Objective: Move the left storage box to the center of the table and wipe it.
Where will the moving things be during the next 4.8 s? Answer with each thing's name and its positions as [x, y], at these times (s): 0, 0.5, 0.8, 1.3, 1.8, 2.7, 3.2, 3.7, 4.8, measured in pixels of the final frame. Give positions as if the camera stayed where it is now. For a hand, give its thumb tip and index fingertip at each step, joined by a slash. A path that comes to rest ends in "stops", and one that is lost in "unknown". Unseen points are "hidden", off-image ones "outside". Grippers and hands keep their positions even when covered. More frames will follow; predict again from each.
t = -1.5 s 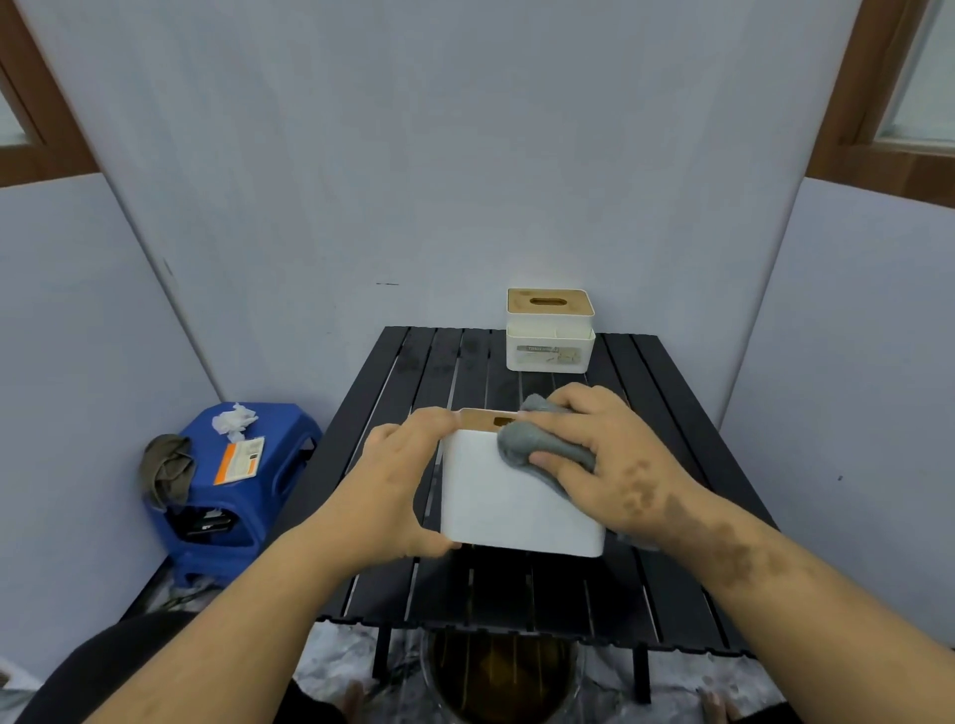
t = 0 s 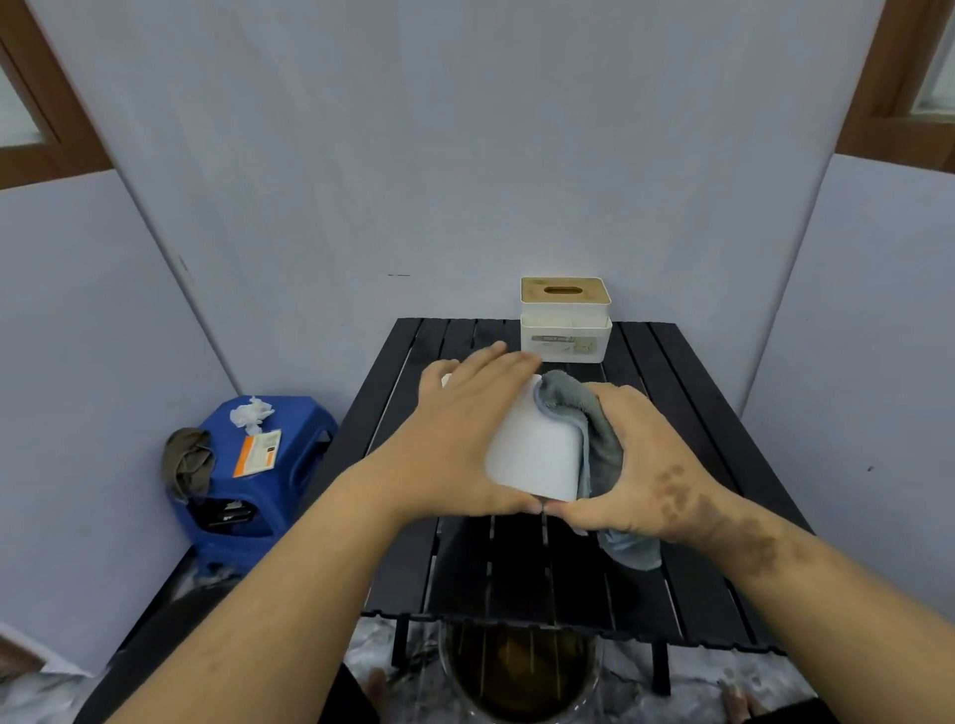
white storage box with wooden lid: [515, 440] [483, 431] [469, 429] [511, 421] [525, 428] [515, 415] [525, 438] [543, 435] [523, 467]
grey cleaning cloth: [597, 455] [581, 463] [575, 461] [552, 389] [573, 390] [563, 398] [579, 391] [645, 430] [622, 509]
left hand: [547, 506]/[538, 354] [453, 484]/[459, 358] [430, 476]/[437, 370] [513, 478]/[485, 378] [519, 494]/[506, 394] [521, 475]/[487, 377] [511, 469]/[481, 380] [488, 423]/[458, 377] [483, 546]/[470, 463]
right hand: [542, 509]/[542, 402] [552, 503]/[552, 395] [545, 489]/[545, 390] [542, 422]/[517, 370] [574, 410]/[557, 357] [574, 421]/[556, 374] [593, 412]/[576, 370] [631, 379]/[623, 348] [608, 436]/[598, 412]

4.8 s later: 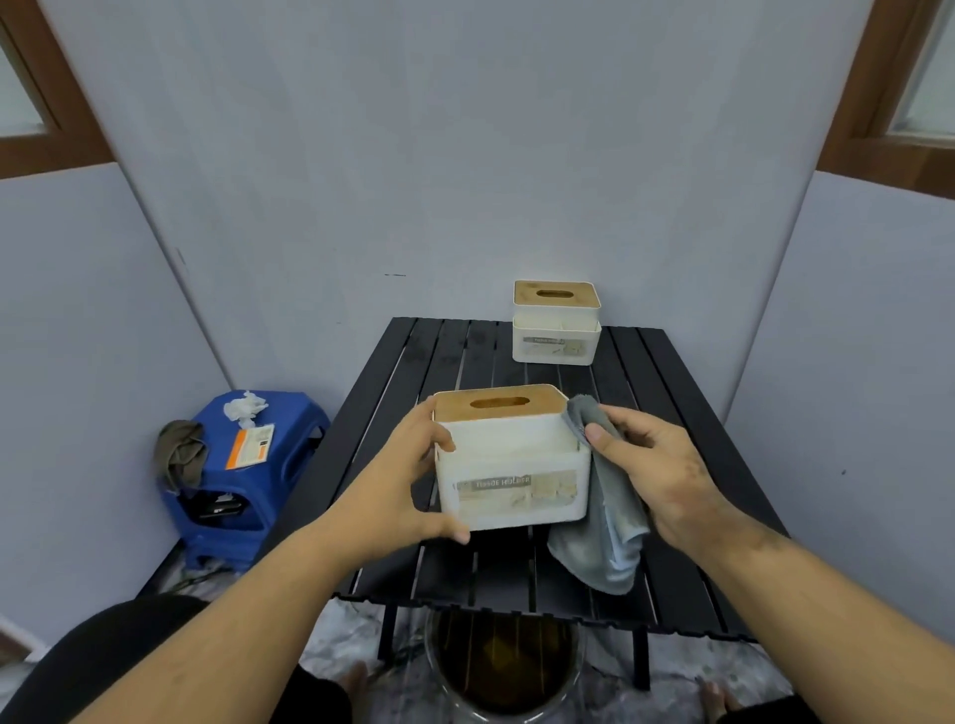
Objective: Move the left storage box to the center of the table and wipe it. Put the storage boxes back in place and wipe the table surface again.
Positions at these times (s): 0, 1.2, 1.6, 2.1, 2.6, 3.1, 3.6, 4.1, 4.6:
white storage box with wooden lid: [510, 458] [480, 443] [428, 331] [437, 316] stops
grey cleaning cloth: [603, 500] [546, 437] [482, 335] [478, 317] [482, 317] [595, 368] [658, 486] [498, 504] [451, 450]
left hand: [470, 534]/[460, 454] [455, 485]/[427, 421] [413, 356]/[386, 312] [422, 331]/[403, 302] [429, 322]/[410, 297] [440, 421]/[434, 390] [384, 523]/[382, 500] [363, 522]/[380, 491] [363, 521]/[382, 494]
right hand: [591, 431]/[583, 409] [506, 499]/[535, 391] [443, 364]/[476, 290] [444, 338]/[472, 284] [468, 328]/[488, 281] [611, 381]/[598, 310] [669, 515]/[667, 473] [527, 520]/[499, 496] [470, 472]/[457, 462]

